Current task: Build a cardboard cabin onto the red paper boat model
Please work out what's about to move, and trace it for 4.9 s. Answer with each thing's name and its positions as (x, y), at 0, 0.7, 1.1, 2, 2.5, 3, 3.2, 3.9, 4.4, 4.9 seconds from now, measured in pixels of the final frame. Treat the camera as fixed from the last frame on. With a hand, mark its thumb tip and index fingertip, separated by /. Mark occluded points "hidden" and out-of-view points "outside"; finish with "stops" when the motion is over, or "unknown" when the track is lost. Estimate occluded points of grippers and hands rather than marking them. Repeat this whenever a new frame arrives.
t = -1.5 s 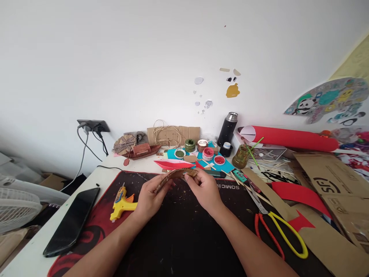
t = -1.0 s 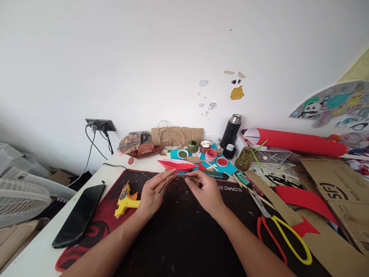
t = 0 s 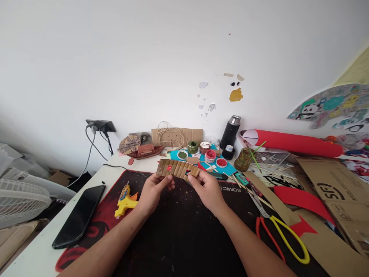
brown cardboard cabin piece with window cutouts: (178, 168) (179, 169) (179, 171) (176, 173) (171, 171) (173, 174) (173, 175) (176, 177) (178, 176) (180, 178)
left hand: (173, 175)/(171, 179) (168, 173)/(163, 165) (168, 173)/(163, 172) (171, 177)/(167, 179) (167, 172)/(162, 173) (169, 174)/(165, 175) (168, 174)/(163, 175) (172, 176)/(169, 175) (168, 182)/(169, 178) (172, 184)/(168, 178)
right hand: (189, 176)/(193, 183) (194, 173)/(203, 184) (193, 173)/(201, 185) (188, 179)/(189, 185) (185, 178)/(177, 181) (180, 189)/(178, 188) (180, 189)/(181, 187) (185, 184)/(187, 184) (189, 183)/(190, 183) (188, 186)/(189, 186)

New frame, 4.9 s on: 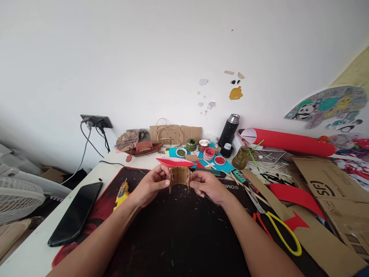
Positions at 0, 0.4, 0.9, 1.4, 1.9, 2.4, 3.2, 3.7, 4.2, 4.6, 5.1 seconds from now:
brown cardboard cabin piece with window cutouts: (180, 175) (181, 178) (181, 180) (180, 177) (181, 177) (181, 177) (181, 176) (180, 173) (180, 179) (180, 178) (193, 167)
left hand: (172, 181)/(168, 175) (175, 184)/(172, 175) (175, 188)/(173, 178) (174, 185)/(172, 176) (175, 185)/(173, 177) (175, 185)/(173, 176) (175, 185)/(173, 176) (171, 180)/(170, 175) (177, 185)/(182, 185) (172, 176)/(176, 175) (174, 175)/(176, 168)
right hand: (188, 183)/(188, 183) (185, 188)/(187, 187) (184, 190)/(184, 189) (186, 185)/(182, 183) (186, 184)/(181, 180) (186, 183)/(181, 180) (187, 183)/(181, 179) (197, 167)/(192, 168) (190, 179)/(184, 166) (192, 175)/(185, 171) (196, 166)/(198, 173)

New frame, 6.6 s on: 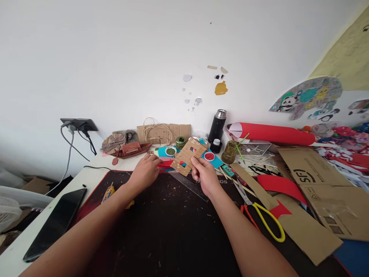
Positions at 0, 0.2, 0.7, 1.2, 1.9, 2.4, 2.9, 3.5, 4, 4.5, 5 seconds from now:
brown cardboard cabin piece with window cutouts: (189, 156) (188, 157) (186, 158) (182, 161) (173, 152) (163, 155) (109, 142) (90, 143) (54, 141) (123, 152) (132, 155)
red paper boat: (165, 164) (166, 163) (170, 177) (148, 178) stops
yellow hot glue gun: (109, 195) (109, 195) (109, 195) (109, 195) (109, 195) (109, 195) (109, 195) (106, 205) (133, 173) (168, 166) (163, 174)
left hand: (159, 166)/(163, 164) (160, 165)/(162, 167) (160, 176)/(162, 181) (165, 175)/(170, 169) (179, 168)/(179, 160) (163, 161)/(164, 162) (108, 149)/(112, 153) (92, 150)/(98, 155) (67, 150)/(66, 154) (123, 154)/(125, 159) (132, 157)/(134, 161)
right hand: (191, 156)/(194, 166) (190, 157)/(194, 167) (189, 158)/(193, 169) (185, 162)/(189, 173) (179, 168)/(176, 155) (178, 169)/(173, 161) (131, 207)/(134, 192) (112, 212)/(117, 202) (135, 176)/(142, 179) (167, 168)/(166, 178) (160, 175)/(162, 190)

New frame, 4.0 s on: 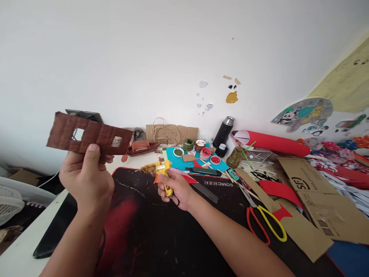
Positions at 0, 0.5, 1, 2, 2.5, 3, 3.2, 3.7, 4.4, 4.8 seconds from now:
brown cardboard cabin piece with window cutouts: (89, 135) (141, 150) (149, 154) stops
yellow hot glue gun: (160, 171) (189, 167) (185, 173) (183, 174) (181, 175) (183, 173) (182, 174) (182, 175) (182, 175) (185, 172)
left hand: (101, 145)/(98, 148) (141, 152)/(141, 157) (150, 155)/(150, 159) stops
right hand: (158, 174)/(159, 178) (185, 169)/(180, 178) (178, 174)/(177, 189) (175, 176)/(177, 190) (174, 178)/(177, 192) (175, 177)/(179, 192) (175, 177)/(179, 192) (174, 178)/(178, 192) (174, 177)/(179, 192) (177, 175)/(181, 192)

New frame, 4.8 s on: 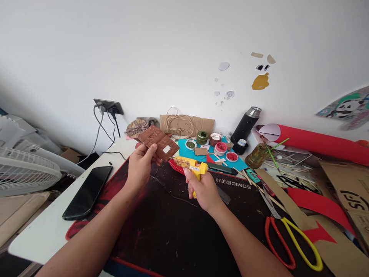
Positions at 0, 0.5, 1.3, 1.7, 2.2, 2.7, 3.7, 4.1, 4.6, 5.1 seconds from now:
yellow hot glue gun: (192, 165) (192, 165) (192, 166) (195, 163) (193, 165) (196, 163) (197, 162) (198, 161) (198, 160) (196, 163)
right hand: (183, 168)/(187, 186) (184, 167)/(188, 185) (184, 167)/(189, 185) (186, 164)/(190, 184) (184, 167)/(189, 186) (188, 164)/(192, 183) stops

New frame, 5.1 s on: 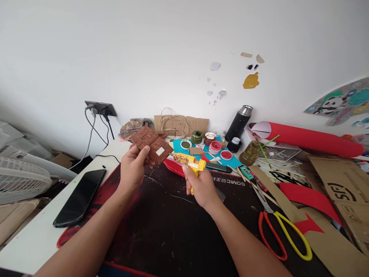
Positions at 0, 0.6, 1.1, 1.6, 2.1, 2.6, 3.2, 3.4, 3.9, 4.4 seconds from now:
brown cardboard cabin piece with window cutouts: (151, 145) (152, 145) (152, 145) (151, 145) (151, 145) (154, 146) (167, 156) (166, 157) (168, 162) (167, 161)
yellow hot glue gun: (190, 162) (193, 159) (193, 159) (193, 160) (193, 159) (194, 158) (200, 155) stops
left hand: (150, 146)/(149, 151) (150, 147)/(151, 150) (151, 147)/(151, 150) (149, 147)/(150, 149) (150, 147)/(150, 149) (151, 148)/(153, 149) (166, 156)/(169, 156) (164, 156)/(165, 160) (164, 159)/(161, 167) (164, 159)/(162, 165)
right hand: (182, 164)/(188, 184) (185, 161)/(191, 184) (185, 161)/(191, 185) (184, 162)/(191, 186) (186, 161)/(191, 184) (186, 160)/(191, 180) (194, 157)/(188, 168) (193, 157)/(187, 169) (191, 158)/(191, 176) (191, 157)/(192, 178)

